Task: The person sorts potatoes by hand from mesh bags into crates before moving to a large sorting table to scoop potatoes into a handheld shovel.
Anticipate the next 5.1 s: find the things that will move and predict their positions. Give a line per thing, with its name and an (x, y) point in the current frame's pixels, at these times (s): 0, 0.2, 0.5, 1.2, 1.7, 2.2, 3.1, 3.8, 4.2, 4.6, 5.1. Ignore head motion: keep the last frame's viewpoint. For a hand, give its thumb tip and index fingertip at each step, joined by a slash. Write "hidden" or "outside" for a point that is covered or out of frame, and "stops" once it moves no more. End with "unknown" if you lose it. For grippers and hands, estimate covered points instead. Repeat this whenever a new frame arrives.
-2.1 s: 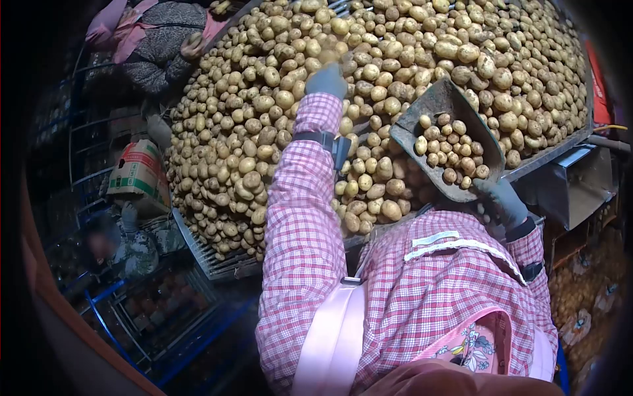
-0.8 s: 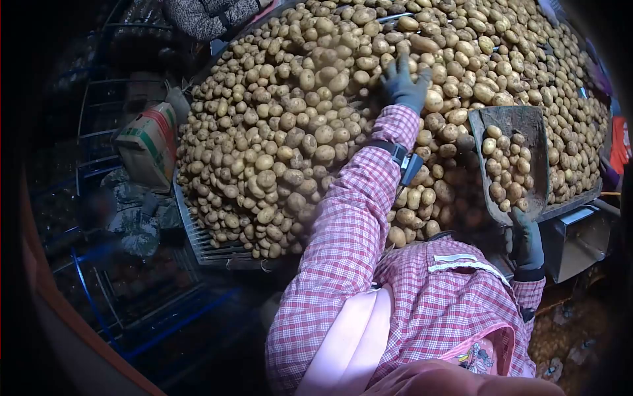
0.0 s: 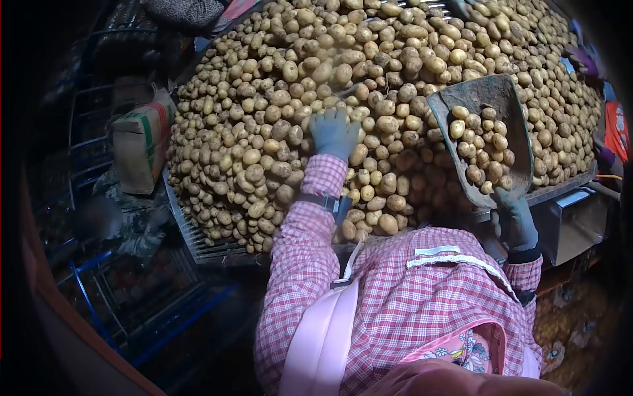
metal scoop with potatoes: (482, 141) (484, 139) (478, 142) (474, 143) (468, 143) (464, 152) (457, 153) (467, 143) (472, 145) (466, 144) (466, 139)
left hand: (356, 123)/(344, 110) (358, 149)/(350, 141) (342, 113)/(335, 110) (341, 119)/(336, 107) (360, 117)/(348, 100) (356, 110)/(350, 102) (354, 130)/(350, 122) (352, 56)/(329, 55) (447, 106)/(434, 78) (360, 69)/(354, 66) (363, 74)/(360, 73)
right hand: (502, 187)/(495, 190) (504, 190)/(495, 187) (498, 192)/(489, 189) (496, 191)/(489, 192) (492, 192)/(483, 199) (487, 198)/(481, 203) (482, 198)/(476, 205) (489, 189)/(482, 194) stops

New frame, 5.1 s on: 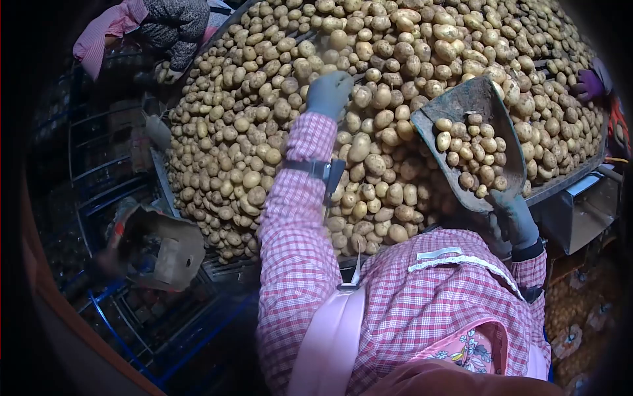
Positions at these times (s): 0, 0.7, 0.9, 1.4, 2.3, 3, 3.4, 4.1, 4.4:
left hand: (353, 81)/(349, 79) (350, 65)/(345, 57) (352, 61)/(351, 52) (384, 83)/(382, 65) (279, 130)/(261, 126) (383, 100)/(361, 80) (344, 80)/(320, 74) (364, 79)/(339, 69) (380, 108)/(360, 84)

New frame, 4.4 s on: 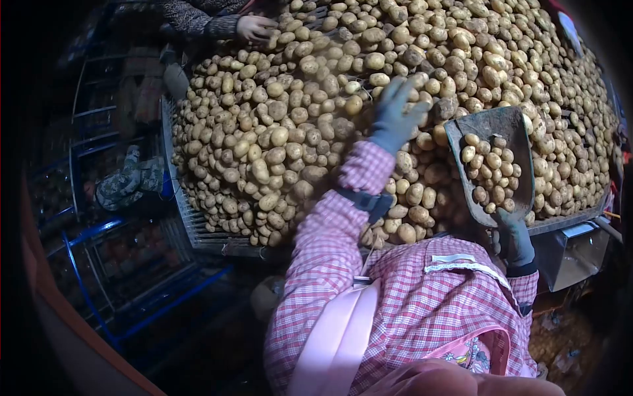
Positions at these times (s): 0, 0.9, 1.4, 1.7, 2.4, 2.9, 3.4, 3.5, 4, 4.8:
metal scoop with potatoes: (491, 165) (492, 168) (495, 172) (509, 170) (496, 190) (466, 197) (471, 200) (471, 199) (479, 203) (500, 202)
left hand: (427, 107)/(414, 81) (422, 147)/(401, 119) (399, 110)/(376, 90) (422, 126)/(416, 102) (362, 100)/(361, 95) (322, 114)/(315, 99) (379, 157)/(371, 126) (375, 179)/(369, 144) (372, 165)/(347, 128) (385, 147)/(369, 121)
right hand: (502, 211)/(495, 210) (501, 212)/(495, 213) (502, 216)/(495, 214) (511, 218)/(502, 213) (499, 240)/(494, 239) (475, 243)/(469, 243) (477, 243)/(471, 245) (478, 242)/(473, 246) (489, 245)/(483, 246) (507, 248)/(500, 246)

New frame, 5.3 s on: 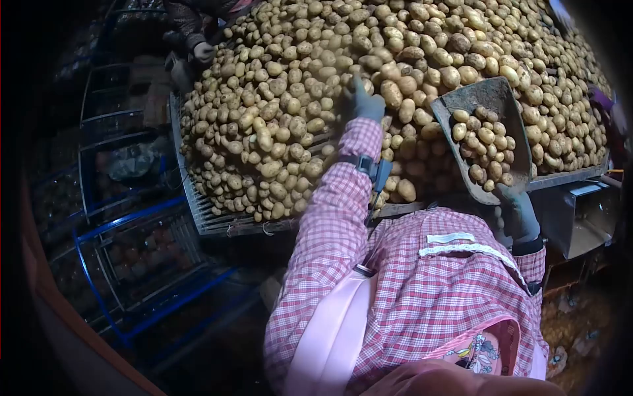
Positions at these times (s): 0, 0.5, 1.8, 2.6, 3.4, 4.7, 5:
metal scoop with potatoes: (483, 139) (474, 133) (475, 136) (463, 129) (458, 135) (471, 153) (451, 154)
left hand: (377, 100)/(356, 70) (368, 66)/(369, 58) (382, 93)/(378, 89) (387, 98)/(388, 80) (358, 100)/(345, 78) (357, 106)/(352, 98) (344, 116)/(347, 99)
right hand: (503, 183)/(494, 185) (495, 178)/(489, 179) (494, 180)/(488, 186) (486, 171)/(479, 178) (483, 177)/(477, 181) (495, 196)/(490, 200) (481, 192)/(477, 194)

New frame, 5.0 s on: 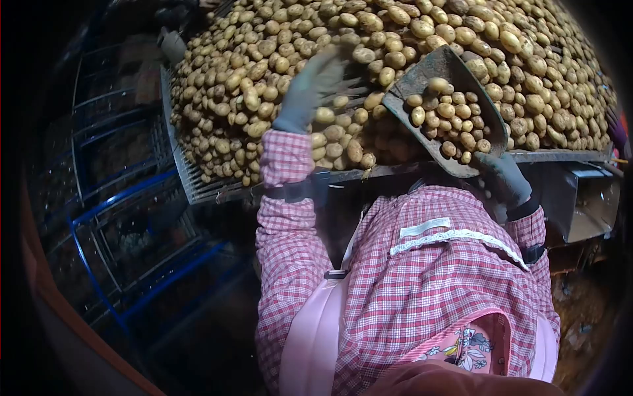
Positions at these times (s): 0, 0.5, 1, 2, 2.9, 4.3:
metal scoop with potatoes: (446, 112) (455, 104) (451, 91) (437, 84) (447, 85) (445, 88)
left hand: (329, 65)/(333, 50) (347, 121)/(314, 91) (256, 115)/(242, 115) (303, 85)/(303, 82) (345, 85)/(344, 74) (354, 31)/(357, 25)
right hand: (478, 153)/(474, 157) (487, 143)/(481, 148) (481, 136)/(478, 140) (466, 132)/(462, 137) (474, 134)/(467, 139) (473, 136)/(468, 138)

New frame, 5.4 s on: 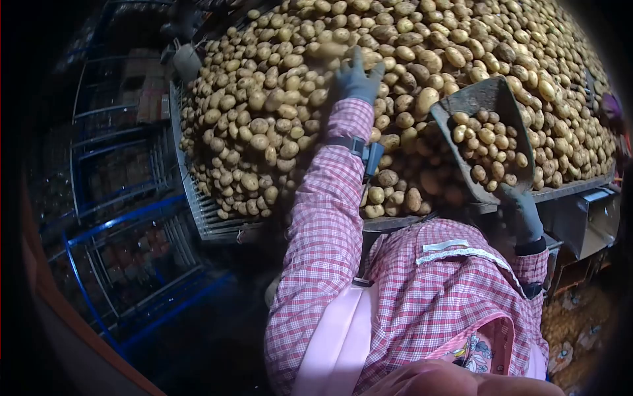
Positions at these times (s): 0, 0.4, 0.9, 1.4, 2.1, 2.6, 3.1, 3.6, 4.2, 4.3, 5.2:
metal scoop with potatoes: (484, 140) (474, 126) (474, 141) (473, 137) (478, 135) (479, 134) (480, 125) (470, 120) (471, 119) (471, 120) (462, 129)
left hand: (383, 65)/(353, 47) (401, 133)/(392, 116) (367, 97)/(347, 89) (329, 96)/(309, 89) (337, 107)/(322, 98) (344, 83)/(336, 78) (333, 95)/(332, 98) (354, 86)/(344, 85) (320, 89)/(318, 83) (328, 89)/(325, 81) (335, 86)/(324, 84)
right hand: (505, 186)/(500, 186) (499, 177)/(497, 181) (499, 188)/(492, 192) (501, 184)/(493, 184) (506, 182)/(500, 184) (504, 182)/(498, 185) (505, 170)/(497, 173) (501, 164)/(494, 170) (501, 164)/(495, 170) (500, 164)/(494, 171) (492, 176)/(484, 167)

